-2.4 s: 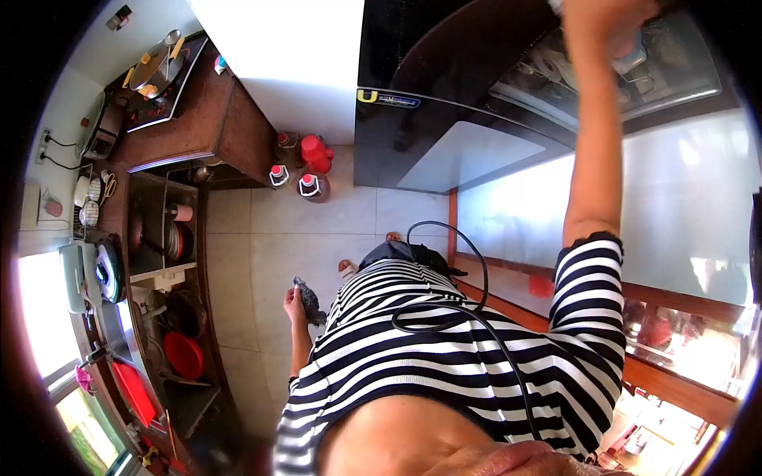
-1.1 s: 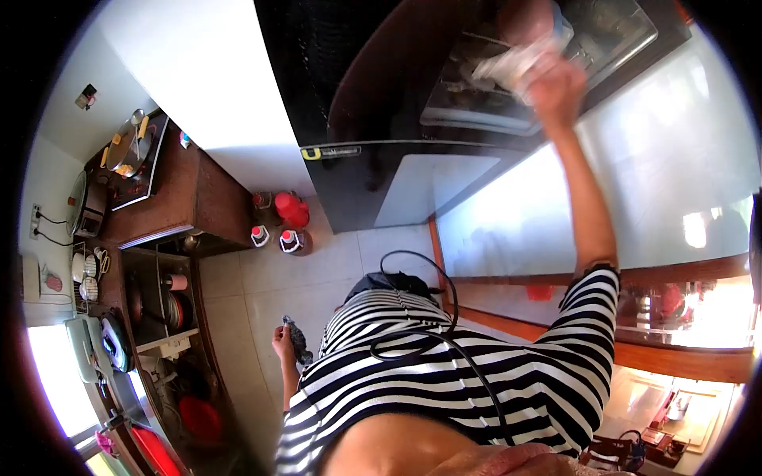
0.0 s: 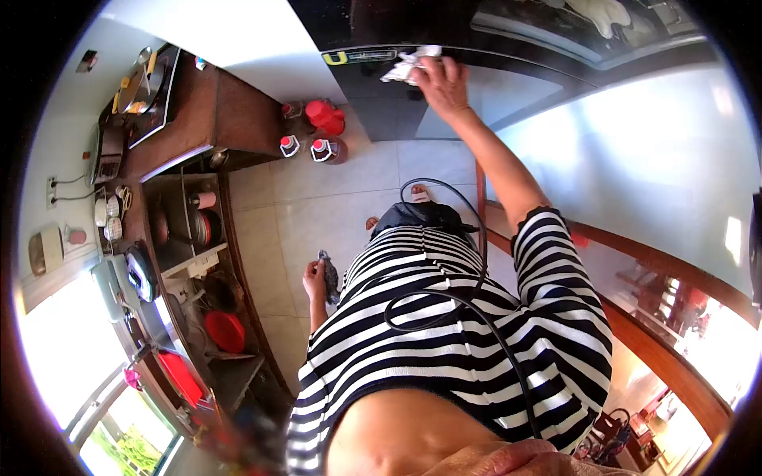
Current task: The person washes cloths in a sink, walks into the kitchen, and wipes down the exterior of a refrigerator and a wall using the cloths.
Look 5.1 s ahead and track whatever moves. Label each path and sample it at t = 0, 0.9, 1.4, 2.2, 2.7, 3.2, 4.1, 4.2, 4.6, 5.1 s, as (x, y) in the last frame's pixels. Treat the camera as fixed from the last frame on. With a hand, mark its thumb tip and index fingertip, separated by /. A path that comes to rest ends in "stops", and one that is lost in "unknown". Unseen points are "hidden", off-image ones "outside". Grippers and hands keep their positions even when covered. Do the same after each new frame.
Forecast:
white patterned cloth: (410, 64) (498, 66) (353, 67) (361, 79) (385, 120) (313, 115) (356, 145) (360, 146) (403, 141) (393, 143)
grey metallic scouring cloth: (329, 278) (348, 245) (349, 262) (364, 278) (382, 257) (391, 242) (401, 217) (400, 213) stops
left hand: (321, 261)/(320, 264) (345, 227)/(341, 229) (343, 244)/(340, 247) (350, 267)/(353, 267) (372, 253)/(376, 253) (380, 236)/(384, 236) (393, 212)/(397, 212) (392, 209)/(396, 209) (394, 204)/(398, 205) (396, 205)/(401, 205)
right hand: (417, 79)/(421, 67) (494, 74)/(510, 64) (364, 77)/(364, 65) (385, 86)/(377, 83) (385, 132)/(382, 128) (331, 118)/(317, 118) (366, 152)/(364, 149) (370, 152)/(368, 149) (406, 149)/(404, 147) (398, 149)/(394, 147)

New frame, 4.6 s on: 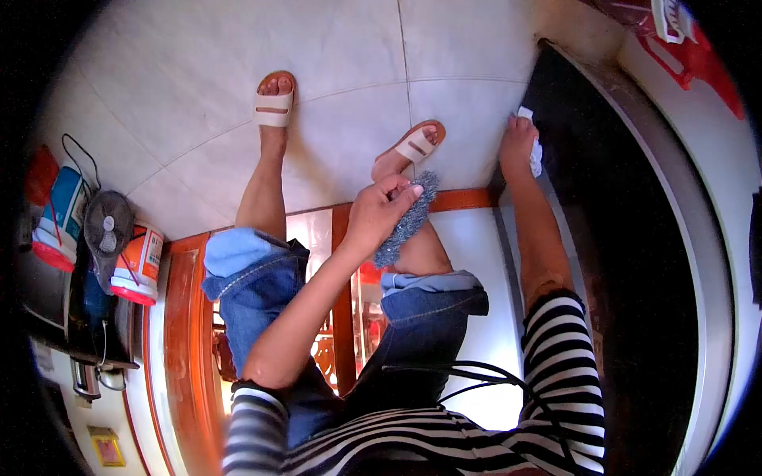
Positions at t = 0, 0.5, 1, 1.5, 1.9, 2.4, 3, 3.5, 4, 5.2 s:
white patterned cloth: (531, 137) (532, 113) (510, 215) (603, 84) (529, 284) (621, 127) (632, 409) (576, 177) (652, 415) (509, 185)
grey metallic scouring cloth: (408, 219) (402, 221) (401, 223) (387, 226) (381, 225) (385, 222) (392, 226) (383, 216) (401, 222) (372, 220)
left hand: (416, 193)/(411, 195) (411, 190)/(408, 195) (411, 193)/(410, 198) (398, 191)/(399, 197) (390, 190)/(392, 195) (392, 183)/(395, 187) (402, 187)/(403, 195) (388, 176)/(392, 182) (409, 185)/(413, 187) (380, 190)/(380, 194)
right hand: (513, 137)/(515, 128) (516, 119)/(519, 107) (498, 213)/(499, 206) (588, 116)/(591, 106) (514, 279)/(516, 269) (605, 162)/(609, 151) (607, 417)/(628, 413) (562, 200)/(568, 189) (634, 426)/(657, 425) (500, 193)/(503, 184)

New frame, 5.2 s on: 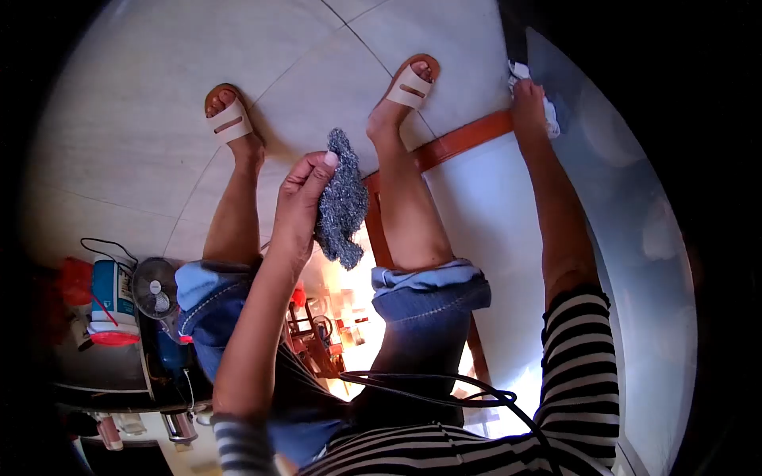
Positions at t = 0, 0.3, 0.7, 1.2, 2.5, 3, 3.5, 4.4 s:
white patterned cloth: (533, 95) (569, 182) (612, 303) (685, 448) outside (634, 475) hidden outside
grey metallic scouring cloth: (342, 200) (348, 205) (284, 354) outside outside outside outside outside
left hand: (333, 159)/(341, 163) (338, 162)/(346, 167) (245, 325)/(260, 310) outside unknown
right hand: (527, 109)/(526, 96) (555, 190)/(555, 176) (602, 307)/(606, 291) (665, 452)/(674, 453) outside (631, 474)/(631, 474) unknown

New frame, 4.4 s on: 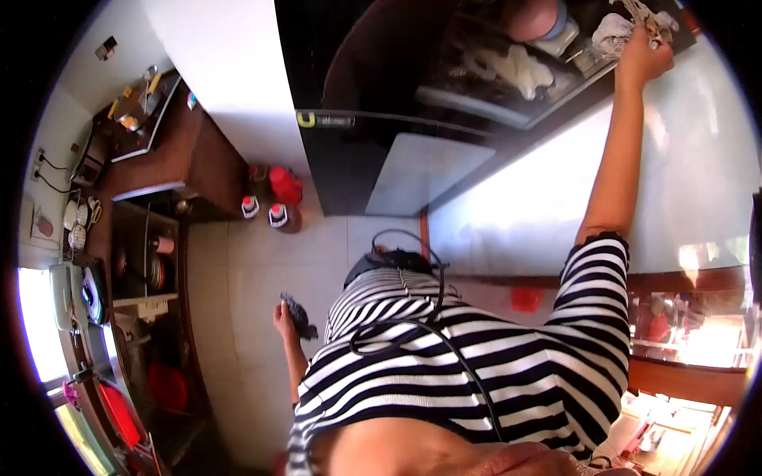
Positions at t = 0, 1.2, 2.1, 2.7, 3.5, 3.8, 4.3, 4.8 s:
white patterned cloth: (629, 26) (421, 274) (345, 222) (240, 148) (283, 72) (281, 72) (291, 57) (299, 176)
grey metallic scouring cloth: (298, 318) (310, 391) (231, 327) (187, 273) (185, 277) (176, 282) (197, 241) (234, 262)
left hand: (284, 302)/(289, 304) (295, 378)/(299, 382) (218, 317)/(221, 322) (185, 256)/(186, 259) (181, 260)/(184, 264) (171, 267)/(174, 272) (193, 227)/(197, 230) (231, 251)/(235, 255)
right hand: (632, 25)/(651, 36) (415, 272)/(424, 273) (338, 216)/(340, 213) (250, 141)/(247, 135) (285, 69)/(293, 66) (285, 60)/(295, 53) (290, 59)/(297, 53) (300, 168)/(303, 166)

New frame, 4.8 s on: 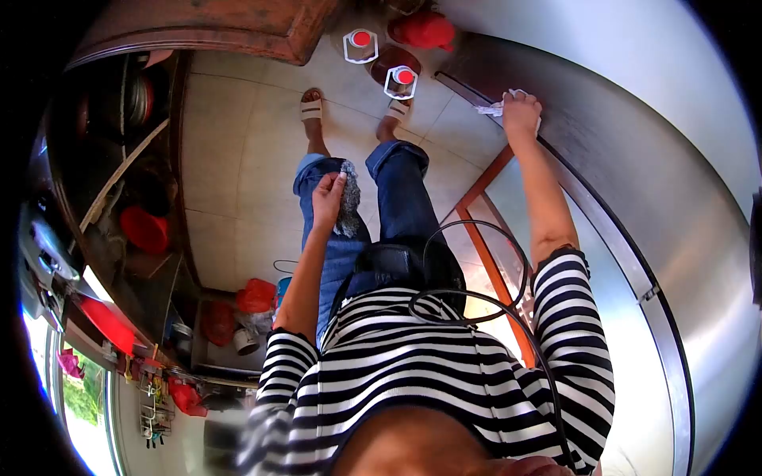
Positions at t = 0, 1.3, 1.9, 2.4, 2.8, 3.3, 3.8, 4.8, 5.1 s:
white patterned cloth: (500, 109) (459, 87) (433, 75) (450, 70) (466, 66) (496, 120) (505, 157) hidden hidden
grey metallic scouring cloth: (348, 200) (355, 173) (372, 166) (373, 165) (365, 173) (330, 181) (261, 204) (248, 240) (255, 219)
left hand: (343, 174)/(345, 177) (354, 160)/(356, 162) (374, 153)/(374, 159) (377, 151)/(378, 156) (365, 156)/(367, 160) (319, 152)/(325, 157) (247, 180)/(257, 178) (221, 224)/(231, 219) (226, 202)/(240, 198)
right hand: (512, 104)/(514, 100) (454, 92)/(456, 88) (435, 66)/(437, 56) (448, 47)/(459, 44) (471, 73)/(474, 70) (504, 116)/(503, 111) (529, 159)/(530, 136) unknown

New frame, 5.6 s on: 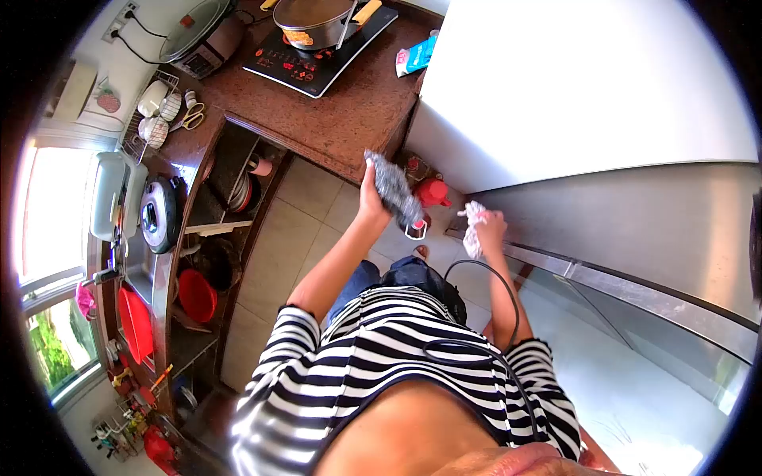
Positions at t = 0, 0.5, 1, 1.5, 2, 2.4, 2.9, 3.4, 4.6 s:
white patterned cloth: (474, 227) (488, 251) (490, 239) (488, 248) (482, 244) (477, 243) (497, 193) (490, 38) (648, 147)
grey metallic scouring cloth: (395, 190) (499, 93) (518, 94) (488, 99) (467, 100) (474, 107) (489, 109) (397, 166) (383, 181)
left hand: (371, 163)/(390, 163) (490, 71)/(482, 74) (508, 72)/(500, 77) (475, 71)/(469, 75) (457, 77)/(453, 81) (461, 85)/(454, 87) (490, 86)/(479, 88) (395, 143)/(388, 149) (381, 161)/(380, 151)
right hand: (482, 222)/(482, 214) (495, 253)/(495, 244) (497, 243)/(497, 233) (494, 253)/(496, 244) (490, 249)/(491, 239) (485, 249)/(486, 239) (509, 203)/(511, 185) (485, 57)/(471, 44) (642, 141)/(667, 157)

